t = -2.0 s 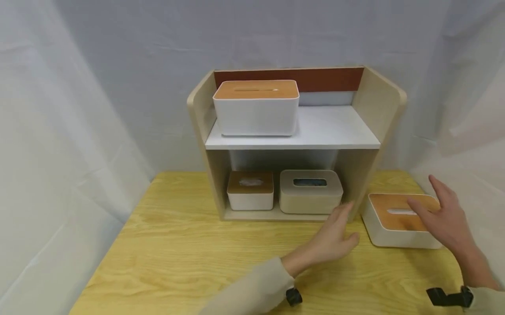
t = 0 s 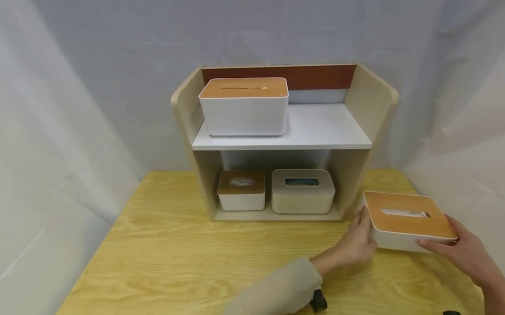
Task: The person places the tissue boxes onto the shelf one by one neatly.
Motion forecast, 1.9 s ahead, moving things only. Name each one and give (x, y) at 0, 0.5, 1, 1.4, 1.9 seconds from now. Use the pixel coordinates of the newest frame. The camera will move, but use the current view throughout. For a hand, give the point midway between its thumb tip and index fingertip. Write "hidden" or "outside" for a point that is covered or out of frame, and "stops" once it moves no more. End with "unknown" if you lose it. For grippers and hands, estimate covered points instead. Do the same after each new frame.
white tissue box with wooden lid: (407, 221) (410, 225) (404, 227) (397, 222) (379, 213)
left hand: (359, 220) (361, 221) (350, 222) (340, 217) (321, 210)
right hand: (423, 222) (432, 226) (429, 226) (424, 223) (410, 213)

